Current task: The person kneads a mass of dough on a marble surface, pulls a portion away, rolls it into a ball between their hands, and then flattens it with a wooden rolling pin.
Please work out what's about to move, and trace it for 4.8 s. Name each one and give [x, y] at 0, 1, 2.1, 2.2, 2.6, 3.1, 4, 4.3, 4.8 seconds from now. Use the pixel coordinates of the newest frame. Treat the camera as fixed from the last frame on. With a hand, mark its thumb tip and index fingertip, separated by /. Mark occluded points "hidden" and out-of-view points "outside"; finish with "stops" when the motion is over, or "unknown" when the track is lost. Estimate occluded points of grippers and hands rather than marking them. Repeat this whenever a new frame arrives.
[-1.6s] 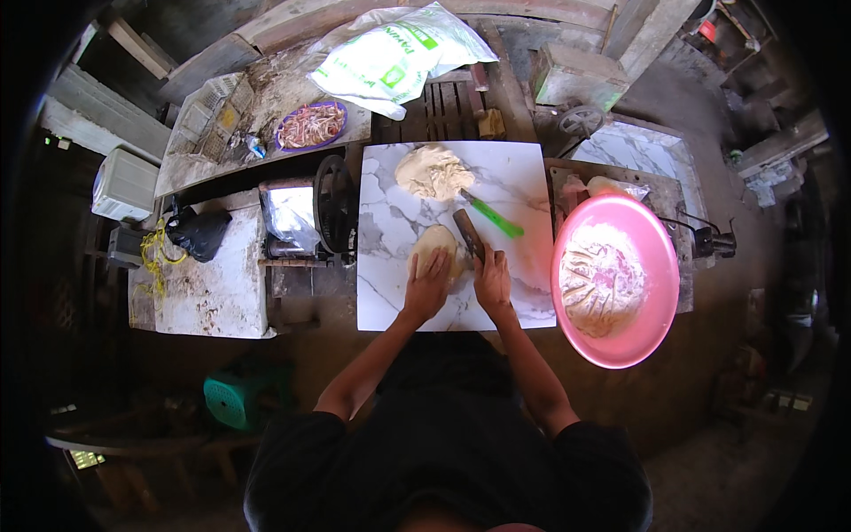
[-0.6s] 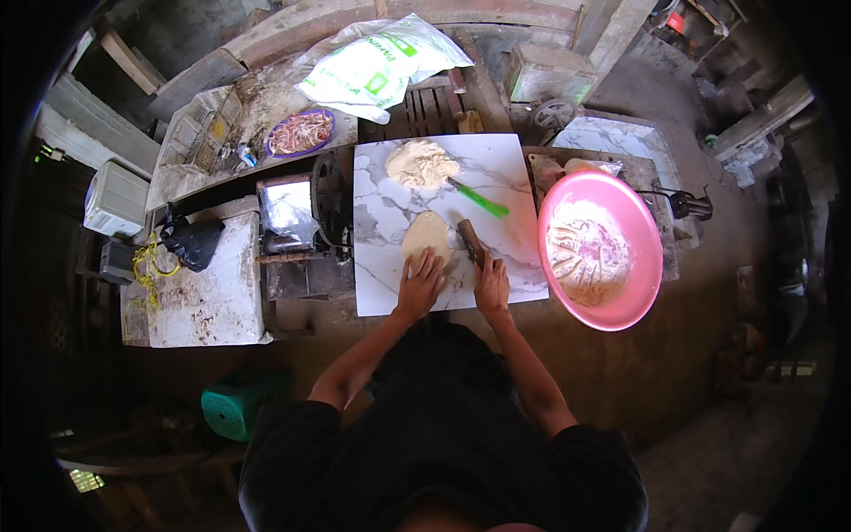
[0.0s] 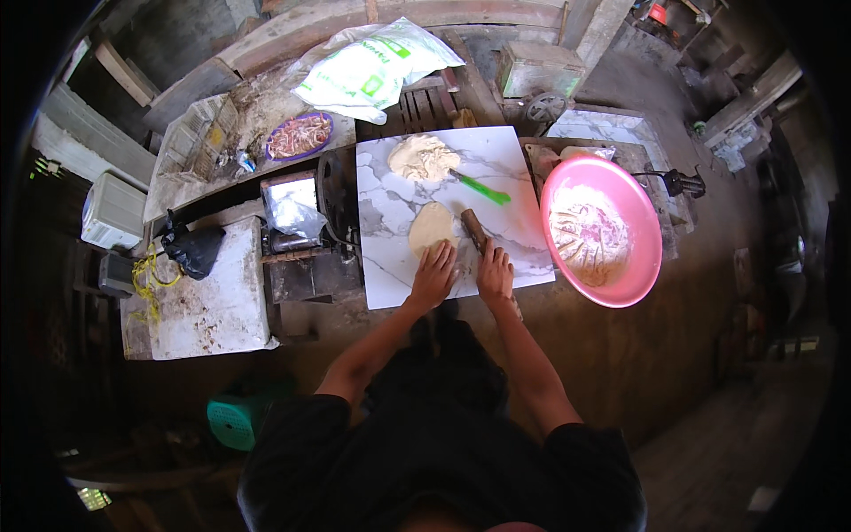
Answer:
wooden rolling pin: [487, 253] [508, 198] [523, 195] stops
green-handled knife: [480, 186] [480, 186] [471, 219] [457, 229] [447, 230] [467, 234] [456, 247] [458, 253] [462, 274]
left hand: [457, 278]/[455, 253] [445, 260]/[442, 245] [434, 282]/[433, 263] [425, 288]/[424, 268] [409, 288]/[412, 268] [447, 269]/[447, 246] [453, 271]/[455, 245] [457, 265]/[457, 241] [461, 263]/[461, 240]
right hand: [480, 265]/[491, 245] [490, 233]/[492, 203] [454, 276]/[462, 262] [447, 283]/[459, 265] [424, 270]/[447, 247] [462, 277]/[475, 256] [454, 292]/[468, 266] [459, 298]/[473, 273] [467, 329]/[480, 303]

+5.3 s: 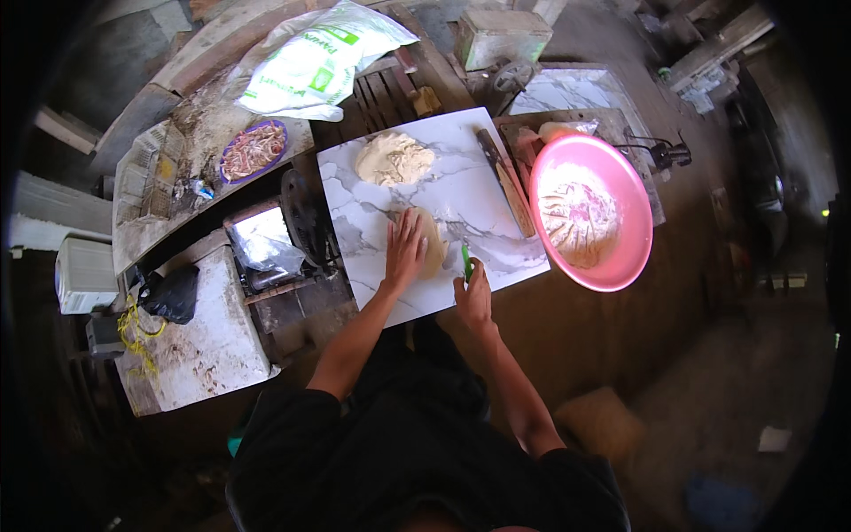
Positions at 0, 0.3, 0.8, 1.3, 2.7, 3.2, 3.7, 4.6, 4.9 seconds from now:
green-handled knife: [467, 258] [446, 232] [444, 226] [476, 208] [413, 215] [429, 222] [409, 218] [433, 214] [431, 221]
left hand: [425, 244]/[421, 220] [402, 258]/[400, 241] [407, 253]/[406, 236] [428, 248]/[428, 230] [403, 243]/[378, 220] [422, 254]/[406, 235] [414, 257]/[397, 238] [400, 239]/[386, 224] [390, 244]/[389, 238]
right hand: [458, 281]/[472, 261] [440, 249]/[449, 248] [443, 242]/[447, 225] [463, 224]/[466, 216] [414, 231]/[415, 219] [444, 227]/[438, 221] [423, 226]/[412, 223] [446, 221]/[438, 218] [442, 228]/[436, 224]

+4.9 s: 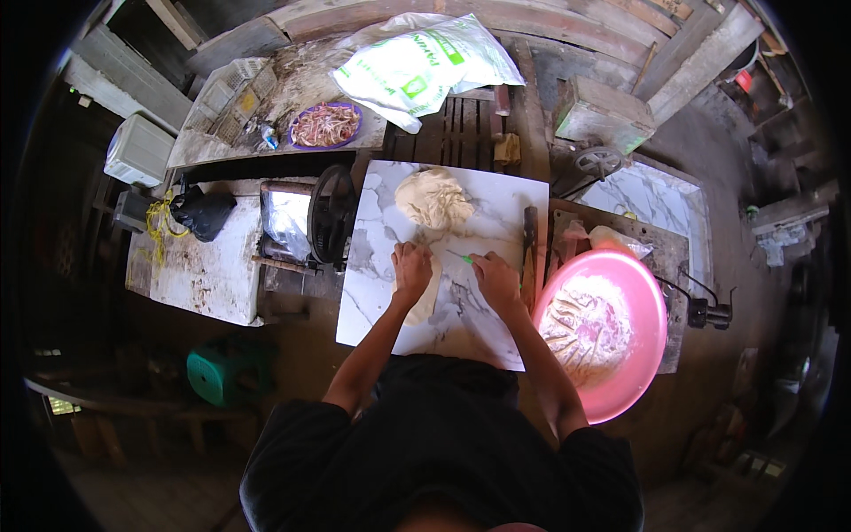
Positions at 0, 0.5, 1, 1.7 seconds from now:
green-handled knife: [469, 259] [476, 253] [452, 276] [458, 279]
left hand: [424, 261]/[426, 256] [438, 244]/[442, 226] [408, 286]/[412, 265] [443, 287]/[453, 262]
right hand: [476, 271]/[473, 264] [483, 268]/[483, 258] [455, 302]/[460, 277] [447, 310]/[462, 281]

